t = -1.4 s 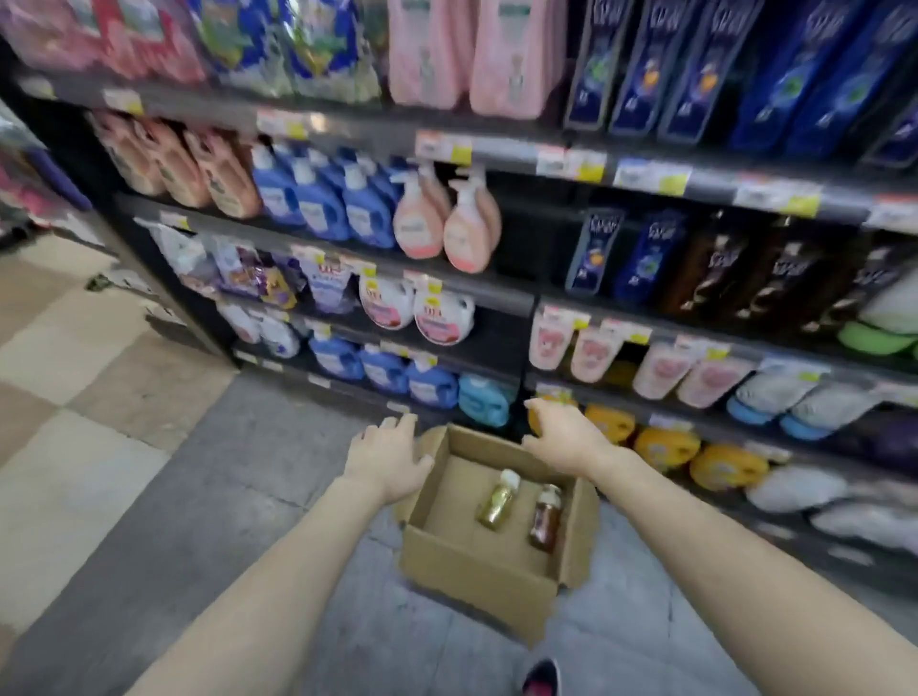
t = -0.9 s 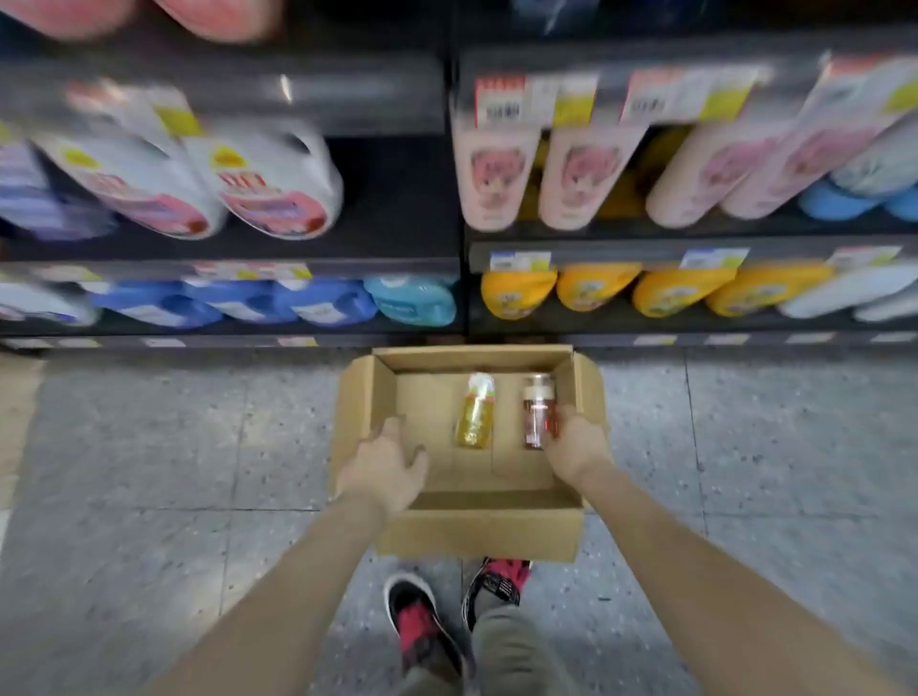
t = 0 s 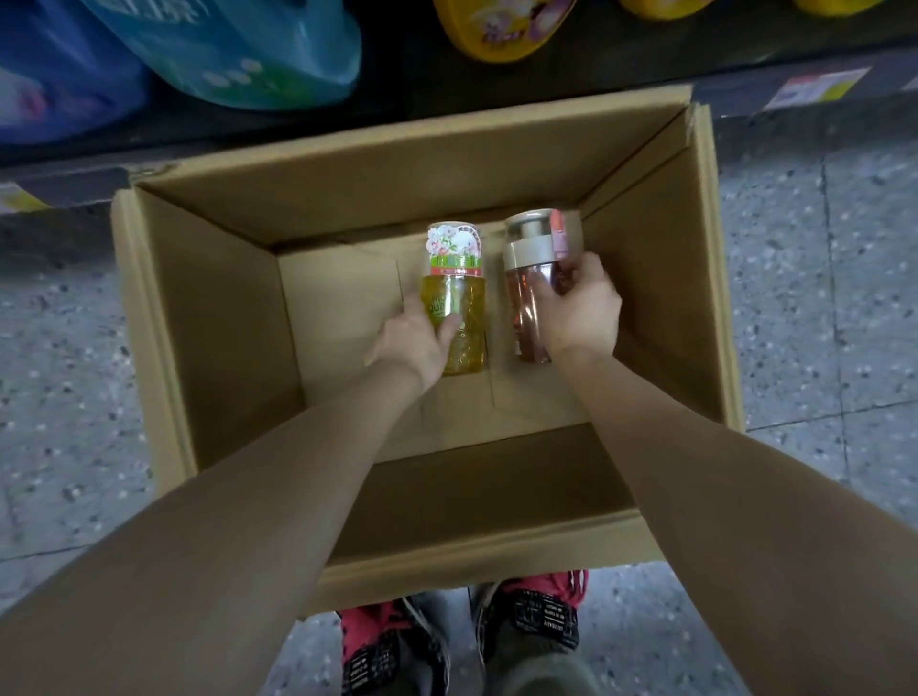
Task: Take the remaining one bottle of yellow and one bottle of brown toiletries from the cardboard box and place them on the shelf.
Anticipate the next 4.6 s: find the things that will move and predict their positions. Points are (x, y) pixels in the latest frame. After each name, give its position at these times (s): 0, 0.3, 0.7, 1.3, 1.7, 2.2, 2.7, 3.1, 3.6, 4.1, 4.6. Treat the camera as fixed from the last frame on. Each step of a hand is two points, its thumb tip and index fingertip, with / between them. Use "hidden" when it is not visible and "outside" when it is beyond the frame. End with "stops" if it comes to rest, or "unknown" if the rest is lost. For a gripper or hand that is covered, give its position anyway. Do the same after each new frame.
yellow toiletry bottle: (455, 299) (450, 298) (435, 314) hidden hidden hidden hidden hidden hidden hidden hidden
brown toiletry bottle with pink label: (536, 287) (517, 292) (510, 298) hidden hidden hidden hidden hidden hidden hidden hidden
left hand: (457, 310)/(421, 300) (471, 307)/(425, 287) (463, 330)/(414, 295) unknown
right hand: (534, 278)/(560, 266) (489, 286)/(532, 294) (470, 312)/(529, 283) unknown

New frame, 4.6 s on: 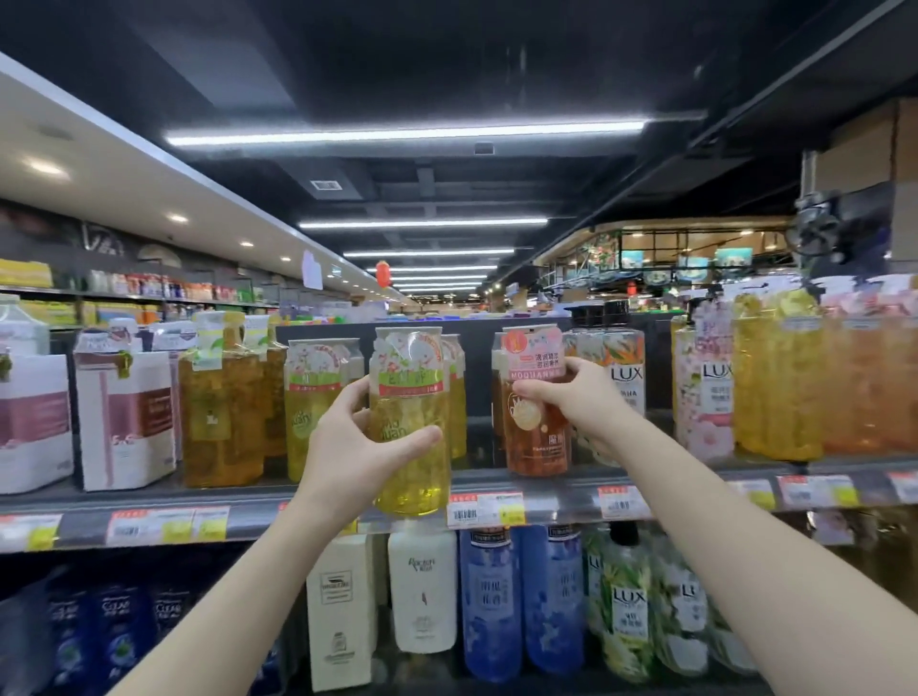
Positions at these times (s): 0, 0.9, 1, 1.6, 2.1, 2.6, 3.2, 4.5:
yellow toiletry bottle: (410, 422) (431, 408) (431, 406) (431, 408) (430, 408) (443, 407) stops
left hand: (436, 431)/(387, 374) (451, 412)/(407, 369) (451, 409)/(408, 368) (449, 409)/(419, 369) (429, 432)/(407, 399) (442, 431)/(420, 401) (534, 431)/(522, 407) (476, 399)/(480, 359)
right hand: (514, 387)/(529, 370) (520, 382)/(530, 372) (520, 384)/(531, 372) (519, 386)/(534, 375) (418, 429)/(464, 388) (450, 425)/(475, 391) (553, 420)/(567, 407) (543, 425)/(567, 391)

